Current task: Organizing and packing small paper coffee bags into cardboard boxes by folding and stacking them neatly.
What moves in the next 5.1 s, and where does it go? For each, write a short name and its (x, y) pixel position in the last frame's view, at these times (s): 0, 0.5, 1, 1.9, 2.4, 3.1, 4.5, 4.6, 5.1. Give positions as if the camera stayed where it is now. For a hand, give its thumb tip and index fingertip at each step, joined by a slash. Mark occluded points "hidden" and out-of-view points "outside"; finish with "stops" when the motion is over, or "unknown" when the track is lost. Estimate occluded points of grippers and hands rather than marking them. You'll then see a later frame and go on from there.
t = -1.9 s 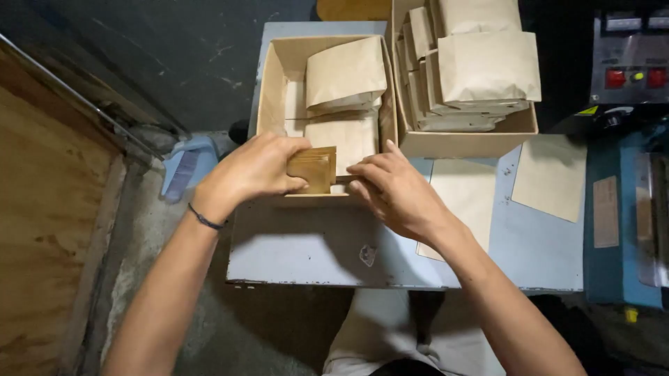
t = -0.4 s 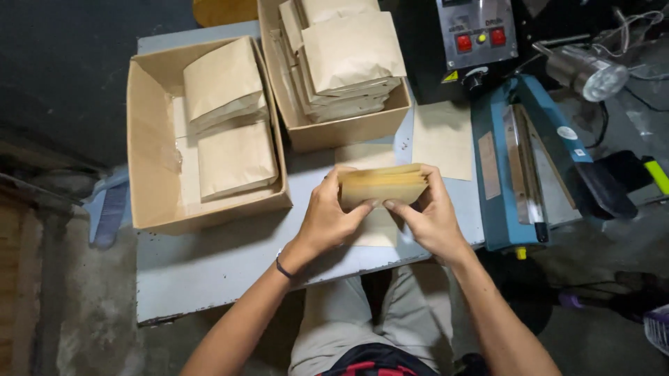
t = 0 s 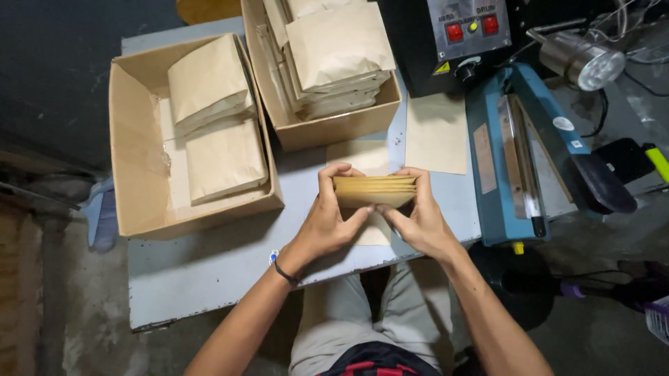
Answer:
stack of small golden coffee sachets: (375, 191) (378, 190) (379, 190) (379, 189) (379, 190) (378, 192) (389, 188) (395, 186) (411, 183)
flat kraft paper bag: (362, 163) (362, 163) (362, 163) (362, 163) (362, 163) (362, 163) (362, 163) (362, 163) (363, 207)
left hand: (367, 209)/(349, 168) (363, 207)/(356, 168) (366, 208)/(362, 194) (362, 206)/(363, 186) (363, 209)/(363, 191) (363, 206)/(360, 176) (383, 187)/(382, 189) (376, 191)/(374, 188) (360, 280)/(356, 208)
right hand: (382, 209)/(399, 175) (386, 207)/(403, 169) (386, 208)/(402, 173) (386, 203)/(391, 191) (386, 202)/(393, 180) (385, 204)/(410, 159) (389, 180)/(386, 171) (396, 179)/(396, 170) (416, 172)/(429, 169)

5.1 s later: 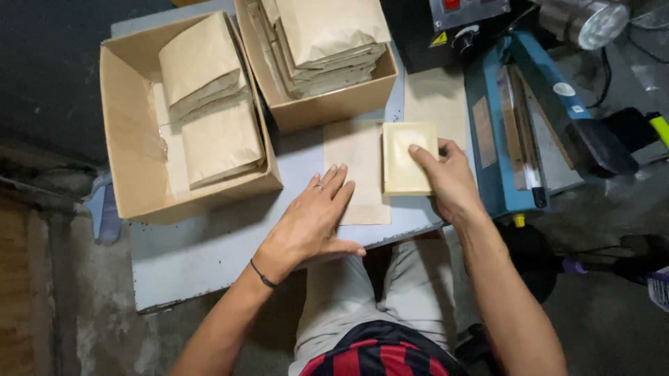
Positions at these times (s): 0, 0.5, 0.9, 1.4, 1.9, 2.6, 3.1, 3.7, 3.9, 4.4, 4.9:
stack of small golden coffee sachets: (409, 159) (418, 158) (420, 159) (420, 160) (425, 207) (418, 231) (412, 228) (411, 230) (412, 237) (400, 237) (405, 238)
flat kraft paper bag: (356, 172) (359, 199) (361, 204) (360, 207) (362, 188) (371, 183) (361, 179) (379, 180) (401, 186) (383, 182) (370, 182)
left hand: (359, 255)/(353, 185) (361, 254)/(354, 217) (356, 255)/(349, 228) (356, 247)/(349, 230) (367, 218)/(364, 215) (381, 200)/(373, 202) (372, 201)/(371, 193) (388, 195)/(382, 194) (398, 199)/(389, 196) (405, 218)/(400, 214) (372, 185)/(358, 176)
right hand: (413, 147)/(426, 144) (425, 148)/(434, 141) (428, 150)/(436, 141) (427, 151)/(436, 142) (433, 189)/(425, 161) (418, 232)/(416, 197) (418, 231)/(422, 187) (418, 238)/(427, 172) (412, 234)/(421, 170) (402, 214)/(410, 178) (402, 208)/(410, 175)

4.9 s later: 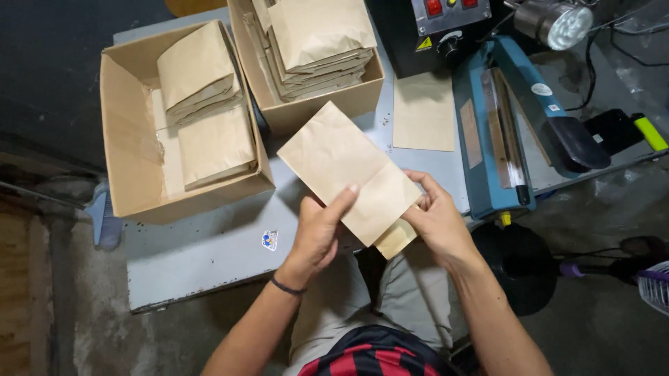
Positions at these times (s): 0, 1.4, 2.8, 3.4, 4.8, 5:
stack of small golden coffee sachets: (394, 236) (429, 195) hidden hidden hidden hidden
flat kraft paper bag: (348, 173) (367, 176) (379, 200) (375, 213) (351, 181) (359, 183)
left hand: (359, 184)/(348, 176) (304, 158)/(324, 160) (315, 178)/(330, 176) (339, 181)/(350, 195) (341, 171)/(338, 161) (354, 183)/(341, 154)
right hand: (390, 206)/(399, 175) (417, 191)/(409, 185) (407, 206)/(394, 204) (399, 206)/(388, 203) (424, 200)/(412, 212) (397, 183)/(411, 179)

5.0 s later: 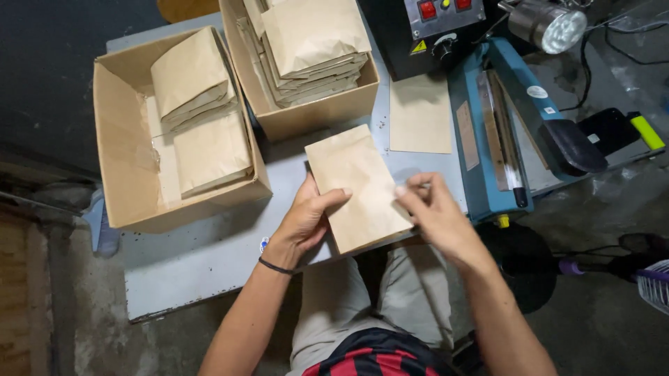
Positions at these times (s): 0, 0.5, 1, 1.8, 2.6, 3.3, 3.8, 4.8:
flat kraft paper bag: (359, 189) (351, 195) (350, 195) (345, 171) (347, 171) (332, 157) (328, 152) (362, 215)
left hand: (354, 189)/(340, 160) (359, 210)/(302, 150) (321, 201)/(331, 193) (319, 147)/(325, 148) (338, 152)/(336, 167) (312, 146)/(316, 167) (308, 149)/(317, 152) (339, 225)/(336, 213)
right hand: (398, 189)/(411, 183) (382, 205)/(392, 198) (393, 201)/(383, 193) (383, 135)/(383, 143) (378, 141)/(375, 148) (349, 216)/(352, 170) (352, 200)/(361, 173) (382, 171)/(370, 154)

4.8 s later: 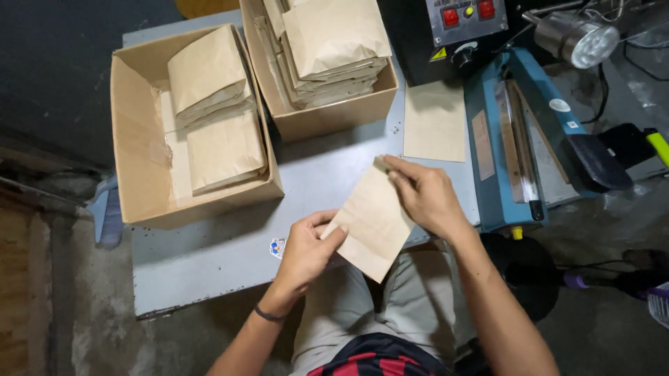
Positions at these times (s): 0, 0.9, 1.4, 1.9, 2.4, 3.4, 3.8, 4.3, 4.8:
flat kraft paper bag: (373, 219) (374, 218) (383, 207) (385, 208) (394, 187) (400, 165) (398, 155) (390, 162) (389, 165)
left hand: (350, 229)/(346, 216) (348, 227)/(343, 215) (353, 224)/(343, 207) (352, 231)/(356, 225) (351, 223)/(357, 186) (373, 153)/(377, 155) (371, 138)/(374, 152) (356, 151)/(359, 165) (358, 152)/(359, 167)
right hand: (396, 176)/(384, 158) (393, 220)/(383, 187) (377, 261)/(382, 227) (395, 258)/(400, 228) (428, 204)/(424, 202) (422, 156)/(424, 162) (429, 144)/(424, 161) (429, 146)/(429, 166) (433, 148)/(432, 166)

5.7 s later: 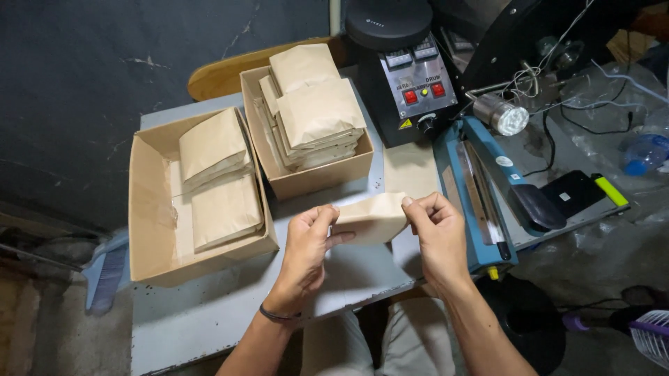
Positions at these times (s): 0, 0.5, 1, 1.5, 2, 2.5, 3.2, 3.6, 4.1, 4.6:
left hand: (340, 211)/(344, 219) (339, 212)/(345, 219) (335, 211)/(329, 205) (358, 221)/(362, 211) (350, 214)/(358, 208) (357, 209)/(364, 205) (359, 207)/(365, 208) (346, 199)/(359, 201) (357, 212)/(342, 182) (343, 198)/(350, 192)
right hand: (403, 202)/(408, 216) (388, 224)/(392, 201) (390, 218)/(392, 205) (392, 216)/(392, 206) (387, 210)/(384, 204) (377, 205)/(372, 201) (391, 203)/(391, 203) (393, 199)/(393, 199) (397, 191)/(399, 194) (387, 212)/(392, 191)

